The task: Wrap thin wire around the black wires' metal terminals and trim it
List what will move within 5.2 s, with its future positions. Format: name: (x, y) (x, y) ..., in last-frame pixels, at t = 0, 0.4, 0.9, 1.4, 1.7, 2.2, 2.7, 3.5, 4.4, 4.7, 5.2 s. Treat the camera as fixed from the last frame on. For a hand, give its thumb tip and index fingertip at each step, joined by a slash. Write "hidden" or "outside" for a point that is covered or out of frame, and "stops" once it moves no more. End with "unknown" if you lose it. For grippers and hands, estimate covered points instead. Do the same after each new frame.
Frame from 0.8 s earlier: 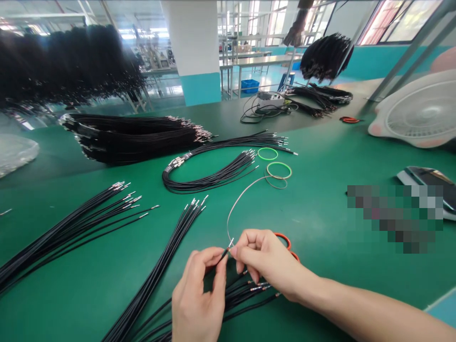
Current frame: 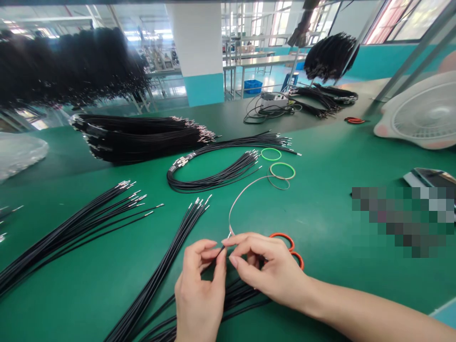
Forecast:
black wire with metal terminal: (221, 251) (226, 249) (231, 246) (231, 246) (228, 247) (223, 246) (226, 244) (235, 264) (240, 268) (240, 266) (240, 263)
left hand: (221, 252)/(213, 242) (224, 254)/(226, 246) (225, 258)/(233, 246) (226, 258)/(234, 242) (227, 255)/(231, 241) (224, 246)/(224, 244) (225, 247)/(225, 245) (227, 269)/(235, 265) (233, 272)/(246, 269) (236, 268)/(243, 278) (240, 262)/(241, 268)
right hand: (232, 255)/(235, 262) (232, 243)/(243, 252) (232, 241)/(242, 252) (232, 242)/(241, 251) (230, 241)/(237, 250) (225, 246)/(229, 253) (233, 242)/(228, 241) (236, 239)/(238, 270) (235, 253)/(245, 269) (236, 252)/(247, 268) (248, 253)/(248, 259)

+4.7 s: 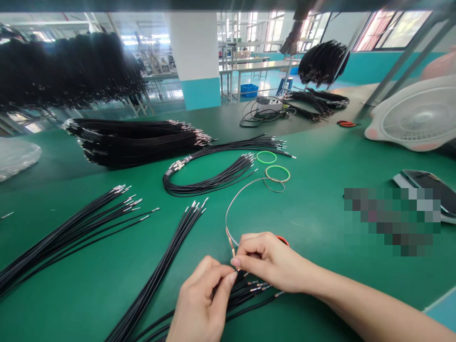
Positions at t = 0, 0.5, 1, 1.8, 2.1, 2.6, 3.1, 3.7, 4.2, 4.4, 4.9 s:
orange-handled scissors: (283, 241) (283, 241) (284, 265) (277, 275) (275, 275) (274, 276) (274, 275) (272, 249) (278, 232) stops
left hand: (233, 273)/(240, 283) (237, 266)/(238, 273) (246, 272)/(246, 268) (245, 277)/(244, 273) (245, 278)/(244, 274) (246, 278)/(243, 273) (248, 278)/(244, 276) (240, 279)/(242, 280) (238, 272)/(241, 274) (237, 273)/(241, 277) (239, 274)/(244, 282)
right hand: (233, 256)/(244, 273) (244, 257)/(245, 263) (298, 259)/(273, 254) (270, 295)/(272, 267) (264, 292)/(268, 268) (263, 292)/(269, 268) (262, 285)/(269, 265) (275, 244)/(266, 246) (245, 264)/(244, 270) (243, 266)/(244, 271) (246, 260)/(247, 270)

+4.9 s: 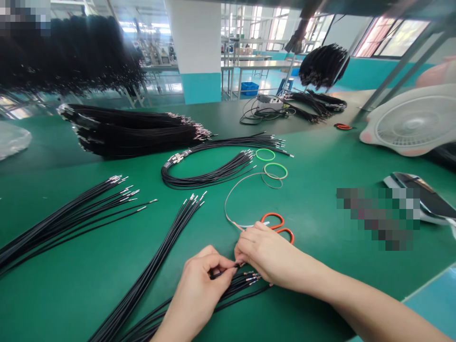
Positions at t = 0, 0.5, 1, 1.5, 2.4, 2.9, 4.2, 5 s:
black wire with metal terminal: (237, 265) (236, 263) (234, 260) (234, 264) (234, 269) (232, 277) stops
black wire with metal terminal: hidden hidden hidden hidden hidden hidden (180, 219) (172, 202)
left hand: (234, 266)/(239, 273) (232, 263)/(236, 269) (233, 260)/(234, 264) (236, 260)/(235, 273) (228, 261)/(236, 262) (216, 256)/(219, 256) (170, 232)/(175, 231) (168, 203)/(171, 205)
right hand: (241, 253)/(242, 262) (241, 253)/(241, 260) (242, 253)/(235, 250) (241, 257)/(236, 257) (259, 218)/(252, 220) (242, 233)/(236, 236) (230, 232)/(228, 239) (222, 239)/(223, 243)

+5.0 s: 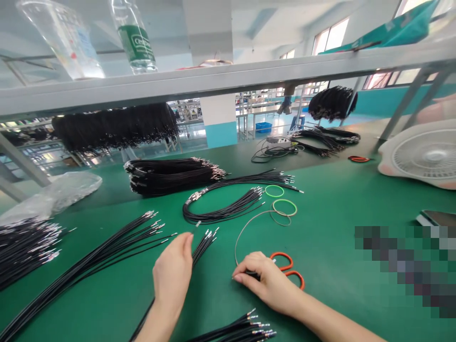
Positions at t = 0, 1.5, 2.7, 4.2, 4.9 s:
black wire with metal terminal: (192, 234) (233, 277) (238, 276) (234, 275) (233, 272)
left hand: (189, 235)/(191, 237) (233, 276)/(229, 275) (236, 280)/(240, 274) (238, 272)/(235, 273) (234, 270)/(233, 272)
right hand: (234, 275)/(235, 280) (238, 273)/(241, 286) (242, 269)/(243, 284) (238, 273)/(239, 285) (240, 270)/(233, 269)

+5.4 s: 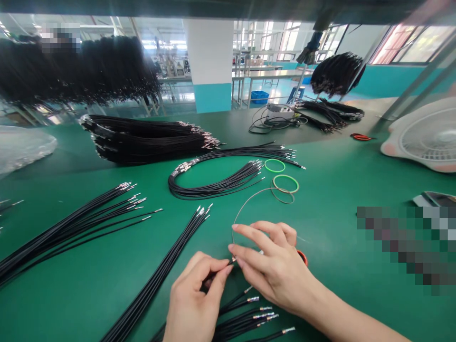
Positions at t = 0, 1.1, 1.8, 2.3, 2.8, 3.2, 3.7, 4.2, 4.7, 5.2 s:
orange-handled scissors: (302, 257) (302, 257) (302, 257) (280, 256) (297, 272) (292, 279) (271, 259) (270, 264) (270, 266) (268, 280)
black wire with metal terminal: (229, 263) (242, 278) (243, 277) (237, 272) (242, 276) (243, 284) (242, 286) (247, 298) (246, 297) (246, 293)
left hand: (227, 266)/(231, 273) (233, 282)/(246, 281) (233, 281)/(239, 288) (240, 267)/(242, 274) (243, 275)/(247, 274) (244, 280)/(246, 282) (246, 283)/(245, 289) (245, 294)/(250, 305) (244, 294)/(247, 309) (252, 292)/(256, 305)
right hand: (245, 254)/(233, 250) (237, 261)/(246, 276) (240, 260)/(248, 279) (271, 253)/(263, 252) (302, 273)/(281, 267) (268, 290)/(273, 274) (246, 279)/(251, 260) (247, 287)/(250, 265) (247, 292)/(250, 269) (249, 289)/(250, 280)

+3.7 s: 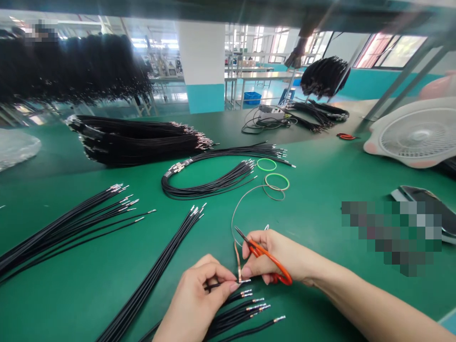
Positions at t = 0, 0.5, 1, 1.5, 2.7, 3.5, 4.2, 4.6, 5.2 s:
orange-handled scissors: (262, 254) (261, 259) (260, 260) (259, 273) (279, 293) (278, 252) (298, 232) stops
black wire with metal terminal: (236, 282) (240, 292) (240, 292) (240, 288) (242, 287) (235, 286) (236, 276) (236, 280) (236, 280)
left hand: (239, 279)/(238, 285) (239, 289)/(243, 300) (237, 290)/(240, 303) (245, 287)/(249, 299) (245, 292)/(247, 299) (239, 284)/(242, 289) (230, 278)/(239, 278) (233, 280)/(238, 284) (237, 275)/(236, 292)
right hand: (239, 274)/(244, 256) (240, 282)/(243, 261) (239, 286)/(243, 264) (241, 283)/(243, 275) (265, 316)/(279, 296) (285, 252)/(273, 246) (242, 284)/(236, 274) (241, 277)/(242, 280) (249, 273)/(237, 268)

